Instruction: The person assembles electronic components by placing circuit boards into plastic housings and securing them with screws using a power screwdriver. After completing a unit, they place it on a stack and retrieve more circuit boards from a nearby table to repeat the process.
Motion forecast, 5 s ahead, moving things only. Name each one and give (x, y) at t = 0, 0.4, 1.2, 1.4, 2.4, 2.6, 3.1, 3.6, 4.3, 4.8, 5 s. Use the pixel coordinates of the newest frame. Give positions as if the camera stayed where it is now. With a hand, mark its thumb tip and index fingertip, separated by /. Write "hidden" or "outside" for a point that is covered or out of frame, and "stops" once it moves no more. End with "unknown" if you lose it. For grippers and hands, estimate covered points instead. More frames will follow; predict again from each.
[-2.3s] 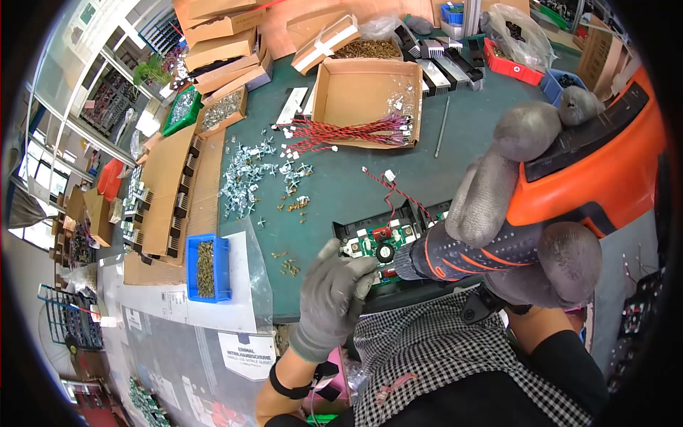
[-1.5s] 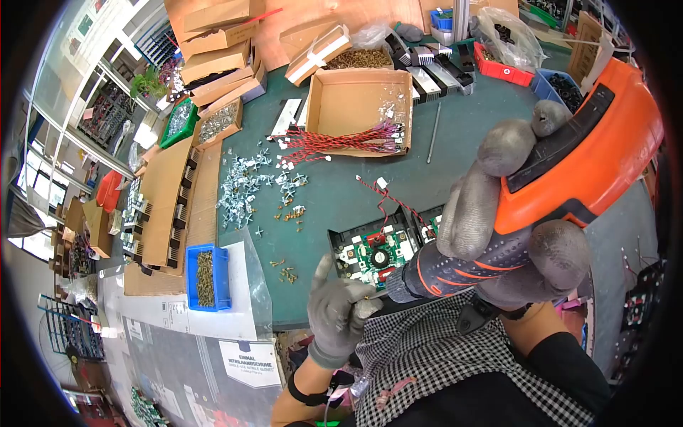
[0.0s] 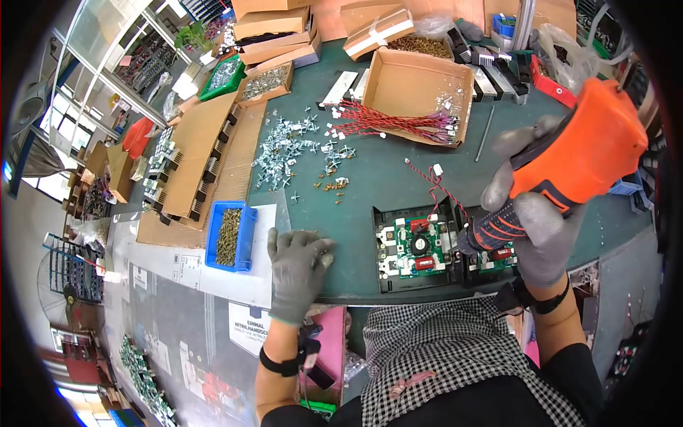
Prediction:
orange electric screwdriver: (550, 181) (563, 194) (538, 206) (558, 207) (613, 178) (622, 169) (620, 176) (603, 210) (507, 190) (489, 196) (484, 193)
red twisted wire with connector: hidden hidden hidden hidden hidden (400, 118) (330, 65) (375, 200) (379, 236) (375, 223) (374, 223)
left hand: (330, 255)/(327, 245) (366, 256)/(350, 246) (325, 252)/(319, 243) (368, 258)/(361, 245) (432, 183)/(428, 152) (415, 126)/(419, 127) (334, 44)/(339, 43) (352, 191)/(369, 184) (375, 226)/(376, 222) (380, 224)/(375, 223) (382, 224)/(378, 221)
right hand: (515, 195)/(530, 117) (540, 213)/(543, 101) (534, 236)/(539, 103) (570, 235)/(571, 90) (602, 195)/(609, 108) (613, 190)/(615, 116) (609, 196)/(604, 123) (586, 236)/(593, 140) (427, 218)/(466, 148) (410, 227)/(436, 159) (399, 233)/(416, 166)

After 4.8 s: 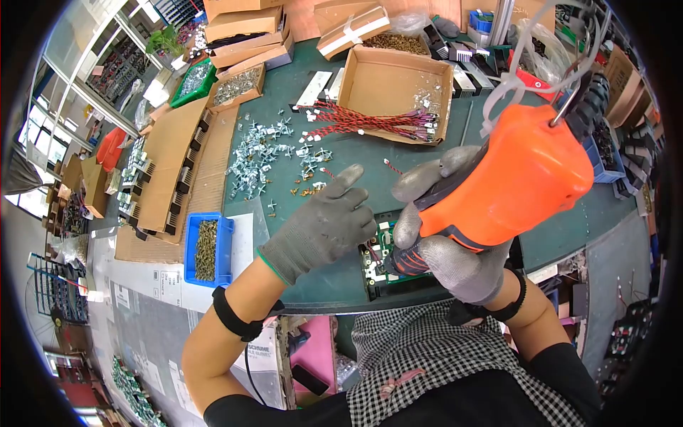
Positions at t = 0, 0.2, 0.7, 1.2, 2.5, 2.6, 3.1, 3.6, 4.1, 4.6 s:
orange electric screwdriver: (486, 201) (479, 197) (362, 196) (370, 207) (530, 194) (558, 180) (599, 207) (577, 210) stops
red twisted wire with connector: (357, 230) (357, 229) hidden hidden (353, 189) stops
left hand: (364, 231)/(358, 229) (366, 231)/(361, 227) (384, 293)/(397, 239) (381, 290)/(390, 240) (372, 308)/(384, 263) (374, 308)/(386, 263) (447, 289)/(472, 245) (450, 289)/(468, 242) stops
right hand: (402, 237)/(428, 163) (389, 244)/(406, 173) (331, 257)/(338, 184) (338, 265)/(346, 196) (466, 230)/(479, 171) (501, 229)/(509, 169) (547, 220)/(581, 166) (520, 220)/(546, 172) (522, 221)/(540, 175) (507, 227)/(525, 190)

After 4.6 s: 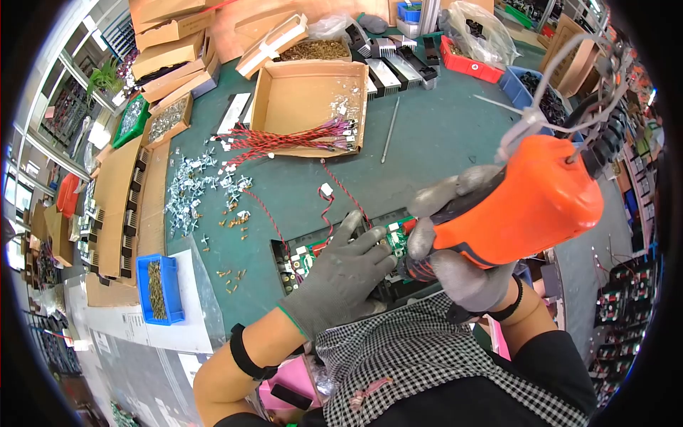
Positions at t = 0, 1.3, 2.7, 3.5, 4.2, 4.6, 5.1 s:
orange electric screwdriver: (504, 216) (555, 195) (522, 122) (537, 153) (483, 140) (472, 137) (476, 164)
left hand: (381, 304)/(392, 257) (376, 306)/(399, 261) (374, 309)/(399, 259) (377, 307)/(401, 257) (333, 325)/(301, 283) stops
right hand: (414, 248)/(423, 208) (502, 220)/(528, 168) (494, 136)/(494, 91) (484, 178)/(493, 129) (423, 182)/(449, 100) (413, 184)/(427, 103) (407, 202)/(417, 136)

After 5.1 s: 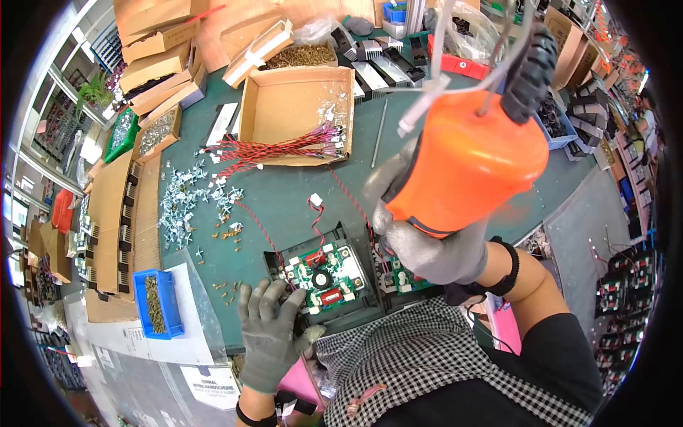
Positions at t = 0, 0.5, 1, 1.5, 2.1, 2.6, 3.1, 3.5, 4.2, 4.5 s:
orange electric screwdriver: (461, 173) (365, 129) (361, 151) (395, 138) (389, 139) (258, 164) (230, 194) (371, 67) (505, 43) (505, 43)
black housing with circuit board: (322, 280) (322, 280) (322, 280) (322, 280) (322, 280) (322, 280) (322, 280) (322, 280) (455, 215) (566, 236)
black housing with circuit board: (414, 267) (414, 267) (414, 267) (414, 267) (414, 267) (414, 267) (414, 267) (414, 267) (533, 238) (614, 276)
left hand: (331, 331)/(296, 296) (325, 338)/(295, 299) (316, 336)/(296, 298) (319, 335)/(297, 298) (323, 333)/(297, 297) (317, 333)/(298, 296) (325, 332)/(305, 292) (330, 332)/(311, 298) (439, 197)/(445, 190) (561, 213)/(567, 210)
right hand: (392, 214)/(397, 148) (305, 218)/(313, 143) (298, 226)/(304, 157) (311, 207)/(318, 135) (303, 222)/(309, 147) (205, 254)/(204, 191) (203, 267)/(190, 206) (337, 137)/(346, 52) (550, 242)/(548, 229) (617, 282)/(619, 276)

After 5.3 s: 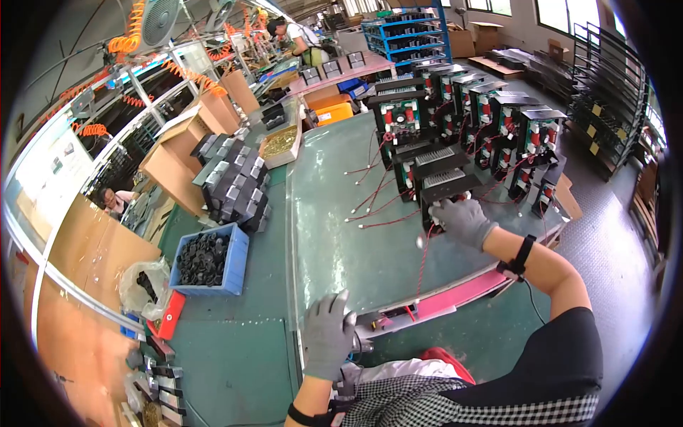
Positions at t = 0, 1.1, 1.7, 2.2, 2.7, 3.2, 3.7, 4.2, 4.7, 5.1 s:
black housing with circuit board: (344, 368) (409, 157) (409, 157) (409, 157) hidden hidden hidden hidden hidden hidden
black housing with circuit board: (448, 197) (405, 137) (405, 137) (405, 137) hidden hidden hidden hidden hidden hidden
black plastic housing with white pads: hidden hidden (250, 216) (239, 201) (219, 381) outside outside outside (277, 374) (277, 374)
black plastic housing with white pads: hidden hidden hidden (259, 205) (233, 340) (208, 399) (192, 382) outside (273, 316) (273, 316)
pair of black plastic housings: hidden hidden hidden (256, 207) (219, 319) (187, 423) (187, 423) (187, 423) hidden hidden
left hand: (352, 315)/(344, 292) (329, 366)/(318, 342) (302, 349)/(289, 328) (236, 327)/(220, 304) (171, 388)/(161, 380) outside outside outside unknown
right hand: (445, 222)/(434, 213) (360, 192)/(355, 175) (262, 207)/(266, 204) (283, 202)/(278, 199) (221, 305)/(213, 303) (215, 389)/(194, 373) (172, 360)/(167, 358) (237, 422)/(232, 423) outside unknown

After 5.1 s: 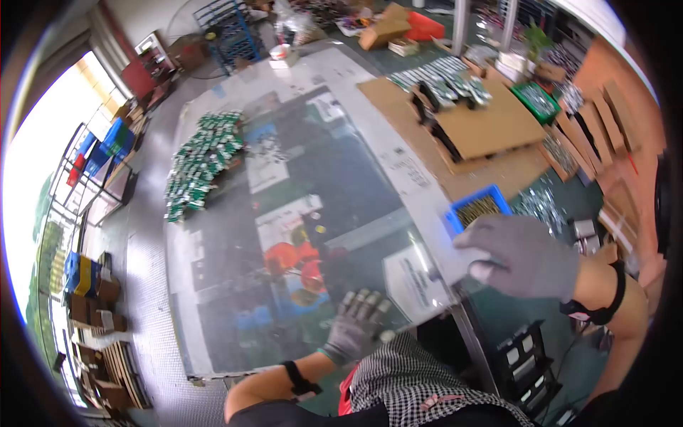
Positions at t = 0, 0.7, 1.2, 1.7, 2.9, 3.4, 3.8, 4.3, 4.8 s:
batch of green circuit boards: (205, 162) (205, 162) (223, 186) (224, 179) (246, 174) stops
green circuit board: hidden hidden hidden hidden (169, 220) (190, 239) (184, 228) (211, 179) (440, 314)
left hand: (393, 333)/(385, 302) (158, 184)/(163, 184) (177, 158)/(182, 161) (180, 161)/(184, 162) (167, 205)/(167, 209) (180, 226)/(182, 228) (170, 223)/(171, 220) (191, 197)/(189, 197) (400, 332)/(403, 346)
right hand: (480, 268)/(465, 246) (209, 140)/(214, 139) (203, 128)/(209, 124) (203, 133)/(214, 133) (278, 103)/(288, 105) (430, 158)/(444, 148) (396, 312)/(436, 266) (349, 382)/(363, 350) (459, 336)/(473, 320)

